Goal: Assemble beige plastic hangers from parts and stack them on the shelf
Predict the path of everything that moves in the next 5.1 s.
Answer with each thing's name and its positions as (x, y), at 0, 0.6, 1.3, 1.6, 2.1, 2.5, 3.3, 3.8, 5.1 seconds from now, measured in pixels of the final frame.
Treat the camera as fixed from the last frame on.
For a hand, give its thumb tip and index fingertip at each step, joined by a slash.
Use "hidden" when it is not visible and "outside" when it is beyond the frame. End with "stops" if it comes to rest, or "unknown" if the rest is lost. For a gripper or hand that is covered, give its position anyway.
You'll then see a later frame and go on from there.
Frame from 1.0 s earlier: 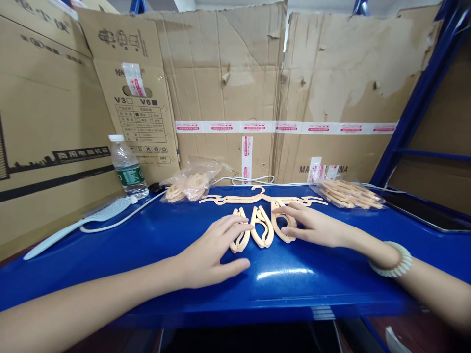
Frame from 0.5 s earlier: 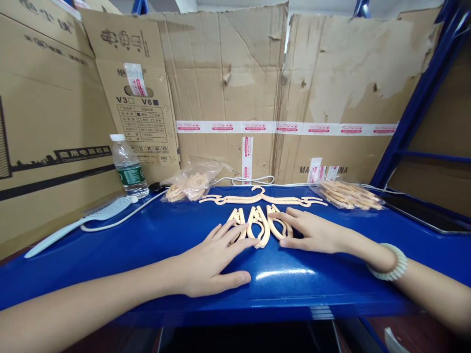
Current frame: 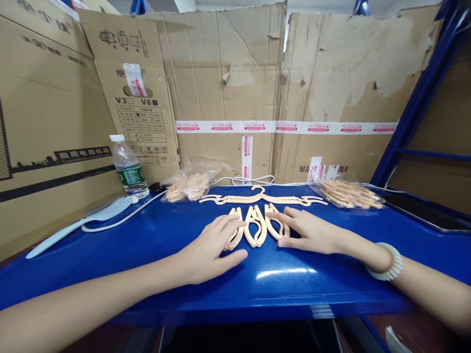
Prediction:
beige folding plastic hanger: (261, 197) (261, 197) (261, 197) (261, 198) (263, 195) (270, 180) (256, 195) (255, 197) (257, 218)
left hand: (244, 253)/(250, 227) (224, 249)/(240, 222) (222, 224)/(227, 214) (220, 223)/(225, 214) (218, 220)/(223, 211) (221, 216)/(219, 198) (234, 223)/(236, 207) (228, 211)/(228, 208) (229, 211)/(224, 200)
right hand: (277, 244)/(266, 215) (278, 244)/(267, 216) (294, 203)/(289, 199) (296, 207)/(288, 200) (290, 205)/(292, 207) (294, 198)/(300, 195) (289, 210)/(287, 208) (294, 199)/(293, 198) (289, 201)/(283, 191)

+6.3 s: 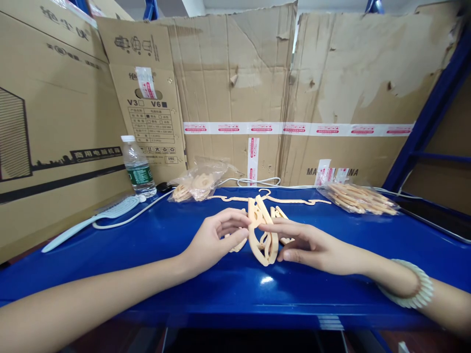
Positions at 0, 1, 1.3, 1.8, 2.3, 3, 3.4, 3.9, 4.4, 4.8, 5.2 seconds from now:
beige folding plastic hanger: (238, 238) (238, 238) (238, 238) (238, 238) (237, 221) (229, 228) stops
beige folding plastic hanger: (261, 230) (261, 230) (261, 230) (261, 230) (257, 228) (250, 229) stops
beige folding plastic hanger: (283, 222) (283, 222) (283, 222) (283, 222) (280, 226) (272, 225) stops
beige folding plastic hanger: (263, 233) (273, 230) (307, 214) (308, 228) (303, 227) (296, 226) stops
left hand: (249, 232)/(249, 225) (252, 245)/(263, 231) (247, 239)/(257, 228) (244, 246)/(258, 230) (247, 257)/(256, 235) (216, 246)/(241, 221) (231, 236)/(237, 215) (221, 213)/(223, 208) (222, 215)/(224, 210) (224, 217)/(226, 211) (226, 216)/(227, 212)
right hand: (284, 255)/(261, 227) (293, 240)/(273, 228) (305, 211)/(301, 215) (317, 249)/(303, 229) (310, 249)/(297, 229) (303, 244)/(289, 225) (302, 239)/(289, 221) (297, 214)/(295, 210) (304, 206)/(297, 198) (301, 209)/(293, 202) (299, 207)/(299, 210)

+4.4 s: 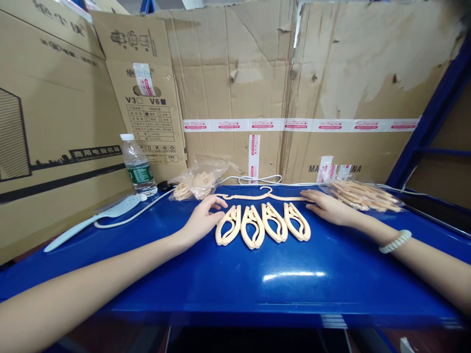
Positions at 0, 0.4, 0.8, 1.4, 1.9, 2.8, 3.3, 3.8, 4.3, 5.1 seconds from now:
beige folding plastic hanger: (269, 194) (268, 195) (272, 195) (282, 182) (279, 175) (255, 193) (255, 193) (261, 202) (266, 248) (261, 240)
left hand: (223, 214)/(226, 208) (226, 215)/(228, 210) (228, 215)/(229, 210) (229, 211)/(228, 203) (229, 201)/(226, 193) (239, 213)/(239, 209) (241, 216)/(241, 211) (242, 222)/(241, 215) (252, 231)/(249, 223) (253, 234)/(247, 233)
right hand: (306, 204)/(299, 195) (303, 207)/(295, 199) (301, 204)/(301, 207) (318, 188)/(321, 191) (322, 186)/(324, 187) (306, 204)/(302, 206) (303, 205)/(294, 199) (302, 203)/(296, 195) (290, 215)/(294, 205) (286, 258)/(261, 235)

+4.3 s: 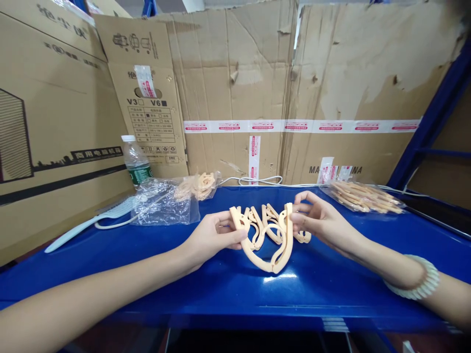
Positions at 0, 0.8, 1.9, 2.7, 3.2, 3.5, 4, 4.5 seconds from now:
beige folding plastic hanger: (228, 229) (228, 229) (228, 229) (230, 220) (231, 202) (231, 194) stops
beige folding plastic hanger: (255, 228) (255, 228) (255, 228) (252, 228) (250, 202) (247, 193) (248, 198) (248, 198)
beige folding plastic hanger: (273, 224) (273, 224) (273, 224) (273, 224) (268, 201) (263, 195) stops
beige folding plastic hanger: (301, 229) (301, 229) (301, 229) (296, 223) (286, 201) (280, 194) stops
beige folding plastic hanger: (265, 250) (261, 242) (316, 208) (313, 218) (305, 202) (298, 195) (298, 195) hidden
clear plastic bag: (166, 202) (166, 202) (166, 202) (166, 202) (166, 202) (166, 202) (151, 198) (270, 228)
left hand: (252, 233)/(249, 225) (252, 236)/(247, 234) (244, 236)/(251, 219) (256, 264)/(259, 230) (264, 225)/(264, 208) (261, 216)/(262, 196) (201, 196)/(209, 176) (291, 286)/(302, 283)
right hand: (290, 216)/(294, 207) (286, 260)/(261, 237) (315, 198)/(314, 207) (303, 250)/(288, 219) (279, 228)/(270, 207) (271, 211)/(266, 197) (270, 212)/(263, 217) (282, 195)/(276, 190)

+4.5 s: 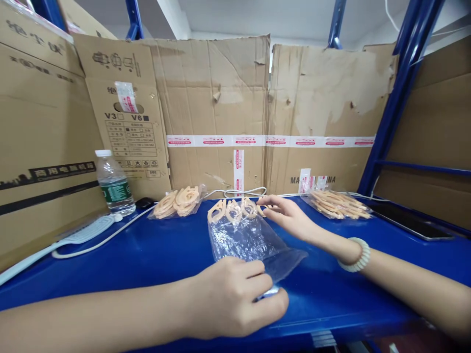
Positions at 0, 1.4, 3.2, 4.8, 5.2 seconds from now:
beige folding plastic hanger: (263, 207) (263, 207) (263, 207) (296, 226) (272, 233)
beige folding plastic hanger: hidden (275, 212) (274, 307) (257, 249) (257, 249)
clear plastic bag: (250, 245) (245, 254) (267, 256) (265, 273) (261, 267)
left hand: (271, 306)/(282, 301) (218, 216)/(220, 202) (233, 304)/(263, 259) (235, 307)/(258, 272) (235, 306)/(258, 265)
right hand: (263, 209)/(258, 204) (262, 217)/(255, 204) (316, 344)/(310, 344) (316, 229)/(304, 227) unknown

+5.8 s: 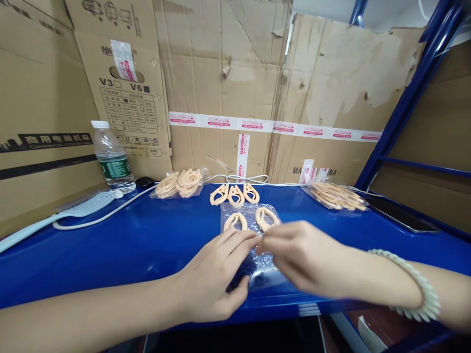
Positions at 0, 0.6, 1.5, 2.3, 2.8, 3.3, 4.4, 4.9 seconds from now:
beige folding plastic hanger: (235, 196) (235, 196) (235, 196) (235, 196) (249, 199) (256, 203) (256, 249) (232, 218)
beige folding plastic hanger: (251, 193) (261, 197) hidden (264, 226) stops
clear plastic bag: (254, 250) (268, 253) (268, 249) (270, 253) (268, 251) (269, 254) (259, 247) (268, 254)
left hand: (243, 277)/(265, 243) (239, 252)/(261, 248) (238, 250)/(261, 237) (239, 263)/(263, 260) (236, 261)/(265, 251) (235, 261)/(265, 254) (236, 248)/(263, 232) (239, 255)/(266, 246)
right hand: (270, 246)/(259, 250) (269, 197)/(257, 193) unknown

